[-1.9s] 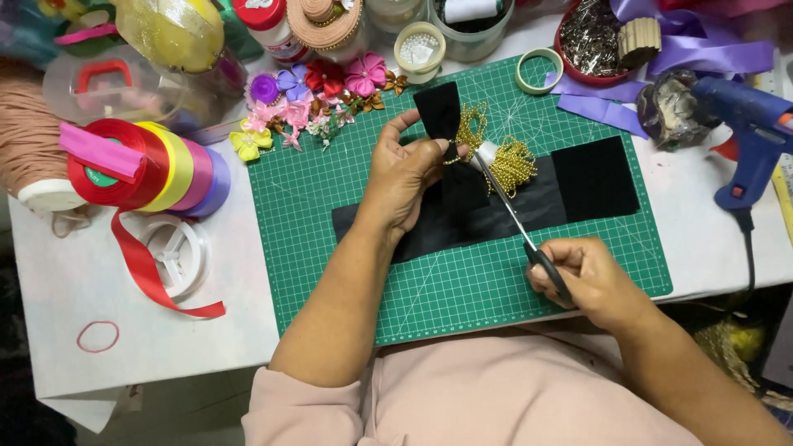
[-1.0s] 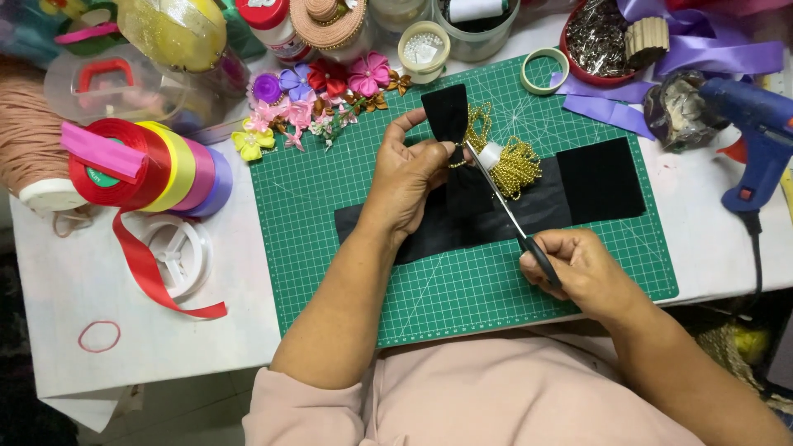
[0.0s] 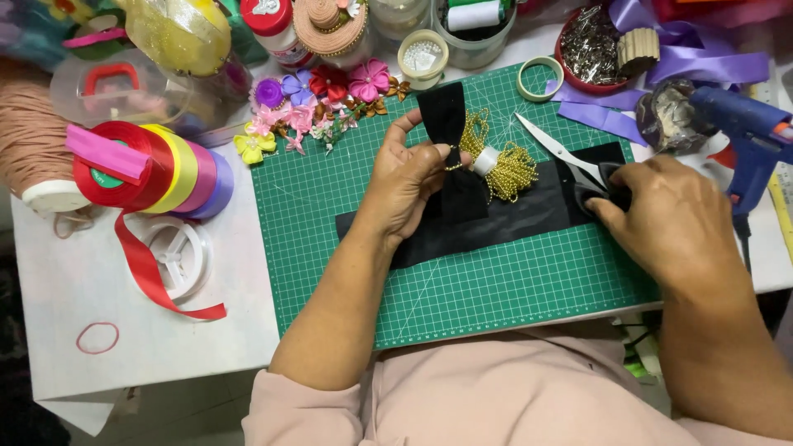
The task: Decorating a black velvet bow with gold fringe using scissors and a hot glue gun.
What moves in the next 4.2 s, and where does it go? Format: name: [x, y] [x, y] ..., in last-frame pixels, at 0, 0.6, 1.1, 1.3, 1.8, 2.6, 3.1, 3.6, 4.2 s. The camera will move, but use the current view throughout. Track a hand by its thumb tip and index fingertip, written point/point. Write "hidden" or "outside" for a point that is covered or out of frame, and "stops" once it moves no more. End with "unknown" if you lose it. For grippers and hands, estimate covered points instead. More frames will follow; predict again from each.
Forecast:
black velvet bow with gold bead trim: [454, 159] [467, 181] [469, 165] [469, 172] [467, 175] [505, 122] [467, 132] [465, 139] [463, 145]
left hand: [448, 147]/[427, 112] [465, 170]/[468, 127] [465, 162]/[459, 116] [462, 164]/[436, 98] [463, 155]/[445, 87] [420, 125]/[419, 111] [464, 142]/[450, 116] [452, 142]/[434, 121] [453, 145]/[435, 128]
right hand: [592, 205]/[620, 177] [492, 175]/[484, 147] [494, 150]/[498, 144] [492, 158]/[498, 152] [487, 157]/[486, 156] [535, 117]/[544, 117] [486, 138]/[491, 139] [466, 158]/[469, 156] [463, 156]/[469, 162]

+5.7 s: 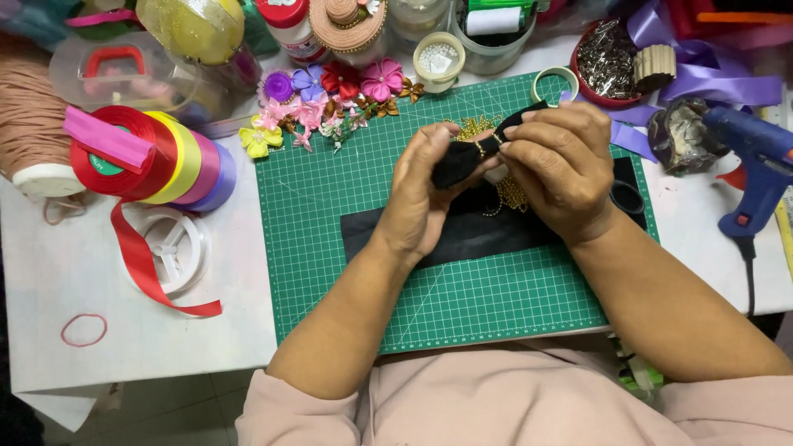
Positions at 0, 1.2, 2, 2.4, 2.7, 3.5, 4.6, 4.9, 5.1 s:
black velvet bow with gold bead trim: [488, 145] [490, 169] [490, 167] [483, 165] [488, 161] [482, 161] [490, 159] stops
left hand: [442, 132]/[457, 131] [488, 166]/[469, 134] [488, 161]/[471, 125] [478, 160]/[463, 118] [479, 159]/[466, 126] [480, 163]/[478, 130] [490, 166]/[479, 135] [501, 174]/[493, 145] [489, 173]/[487, 151]
right hand: [500, 145]/[503, 147] [499, 157]/[500, 155] [496, 152]/[496, 149] [493, 162]/[497, 150] [499, 150]/[500, 148] [501, 150]/[502, 147] [500, 152]/[506, 157] [502, 153]/[513, 144] [489, 164]/[497, 143]

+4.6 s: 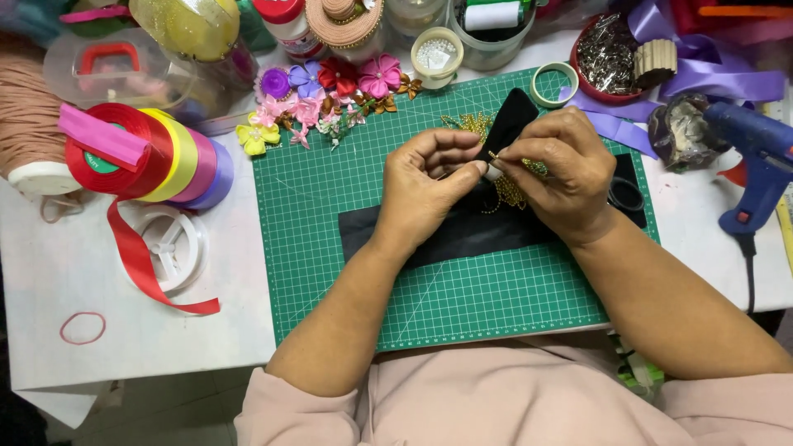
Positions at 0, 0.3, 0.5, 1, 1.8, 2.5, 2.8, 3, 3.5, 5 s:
black velvet bow with gold bead trim: [487, 157] [487, 157] [486, 159] [480, 174] [481, 173] [488, 156] [491, 157] [491, 158] [484, 160] [463, 166]
left hand: [487, 164]/[476, 133] [498, 173]/[490, 143] [486, 172]/[484, 150] [473, 185]/[472, 138] [470, 189]/[470, 127] [487, 155]/[471, 142] [497, 167]/[478, 140] [504, 170]/[481, 138] [497, 168]/[471, 138] [470, 181]/[437, 105]
right hand: [497, 150]/[503, 155] [498, 152]/[510, 142] [486, 162]/[494, 141] [482, 167]/[481, 166] [483, 166]/[480, 167] [498, 148]/[499, 149] [500, 149]/[501, 148] [498, 151]/[501, 149] [507, 141]/[502, 138] [545, 113]/[533, 138]

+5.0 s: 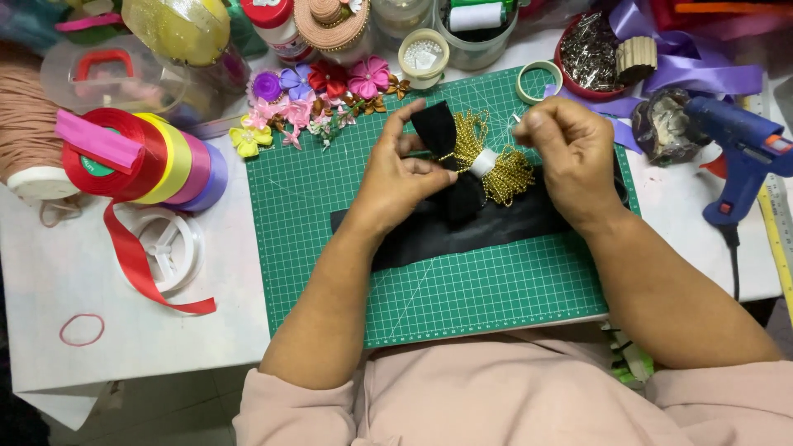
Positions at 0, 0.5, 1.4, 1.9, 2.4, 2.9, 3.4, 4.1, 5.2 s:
black velvet bow with gold bead trim: [451, 164] [432, 165] [450, 148] [491, 217] [501, 203] [496, 204] [478, 217] stops
blue hot glue gun: [745, 142] [745, 142] [745, 142] [745, 142] [745, 142] [746, 148] [692, 259] [580, 264] [570, 258]
left hand: [457, 178]/[424, 104] [409, 115]/[410, 109] [326, 98]/[348, 130] [488, 201]/[500, 200] [503, 199]/[513, 182] [495, 197]/[503, 186] [476, 216]/[466, 188] [477, 218]/[461, 186] [470, 216]/[455, 187]
right hand: [528, 110]/[517, 135] [514, 122]/[495, 112] [500, 156]/[498, 121] [536, 179]/[526, 169] [658, 216]/[677, 206] [698, 176]/[744, 148] [661, 278]/[667, 244] [567, 283]/[572, 283] [559, 282]/[586, 255]

